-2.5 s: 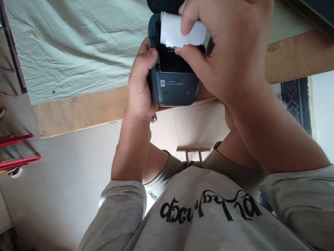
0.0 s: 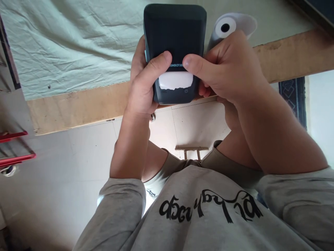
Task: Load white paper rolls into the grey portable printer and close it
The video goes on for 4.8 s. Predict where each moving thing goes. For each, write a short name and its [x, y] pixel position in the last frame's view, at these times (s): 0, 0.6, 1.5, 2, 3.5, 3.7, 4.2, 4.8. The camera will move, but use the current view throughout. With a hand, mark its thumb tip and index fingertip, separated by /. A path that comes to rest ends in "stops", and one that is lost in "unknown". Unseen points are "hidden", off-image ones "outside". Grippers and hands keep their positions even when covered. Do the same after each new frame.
white paper roll with wide core: [176, 79] [175, 80] [172, 75] [178, 51] hidden [286, 0] stops
white paper roll with narrow core: [223, 31] [223, 31] [223, 31] [223, 31] [223, 31] [226, 31] [220, 39] [183, 25]
left hand: [167, 49]/[168, 41] [166, 46]/[167, 38] [149, 48]/[155, 56] [150, 43]/[164, 38] [153, 37]/[171, 34] [154, 37]/[173, 31] [152, 38]/[170, 36] [152, 39]/[170, 19]

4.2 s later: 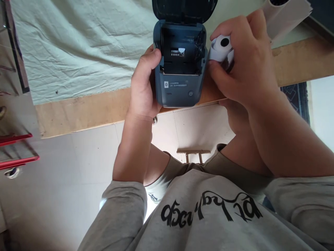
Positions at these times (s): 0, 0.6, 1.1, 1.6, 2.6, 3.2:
grey portable printer: [180, 64] [178, 67] [178, 66] [184, 66] [185, 67] [185, 71]
white paper roll with narrow core: [221, 49] [187, 38] [178, 67] [186, 86] [184, 88] [184, 89]
left hand: [158, 49]/[175, 47] [157, 50]/[174, 32] [173, 69]/[171, 27] [178, 82]/[164, 26] [175, 55]/[181, 47] [177, 57]/[191, 49]
right hand: [217, 68]/[218, 37] [196, 57]/[193, 32] [194, 90]/[189, 80] [263, 5]/outside [198, 66]/[199, 28] [206, 64]/[197, 33]

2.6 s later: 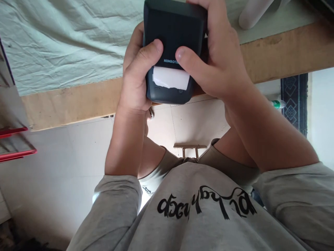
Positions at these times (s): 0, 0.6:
left hand: [160, 37]/[165, 27] [163, 40]/[178, 30]
right hand: [186, 51]/[190, 6] [195, 49]/[189, 13]

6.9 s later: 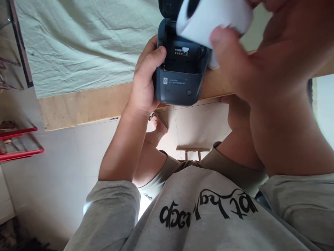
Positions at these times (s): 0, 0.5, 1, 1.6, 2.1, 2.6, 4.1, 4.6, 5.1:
white paper roll with wide core: hidden [183, 36] [182, 43] [185, 41] [190, 26] [190, 42] [186, 80] [180, 83] [180, 84]
left hand: [162, 45]/[174, 37] [160, 44]/[180, 38] [159, 42]/[183, 42] [150, 35]/[181, 22] [147, 35]/[182, 16] [145, 39]/[179, 20] [177, 68]/[170, 22] [173, 54]/[176, 46] [174, 59]/[173, 54]

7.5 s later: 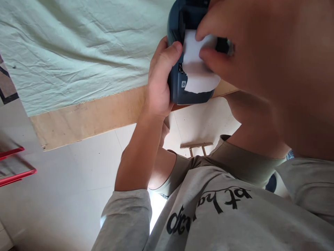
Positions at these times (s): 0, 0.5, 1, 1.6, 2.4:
grey portable printer: [190, 59] [192, 52] [203, 47] [202, 48] [204, 51]
white paper roll with wide core: hidden hidden outside [295, 8] hidden
white paper roll with narrow core: [243, 40] [243, 40] [243, 40] [238, 41] [244, 6]
left hand: [178, 44]/[186, 49] [181, 38]/[199, 42] [183, 35]/[198, 39] [179, 40]/[196, 9] [181, 36]/[199, 36]

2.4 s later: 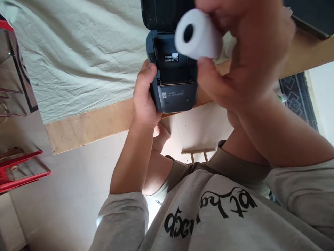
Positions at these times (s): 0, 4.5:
grey portable printer: [173, 71] [176, 82]
white paper roll with narrow core: [198, 36] [177, 94]
left hand: [151, 62]/[166, 61] [141, 68]/[151, 54]
right hand: [209, 62]/[203, 14] [200, 71]/[192, 36]

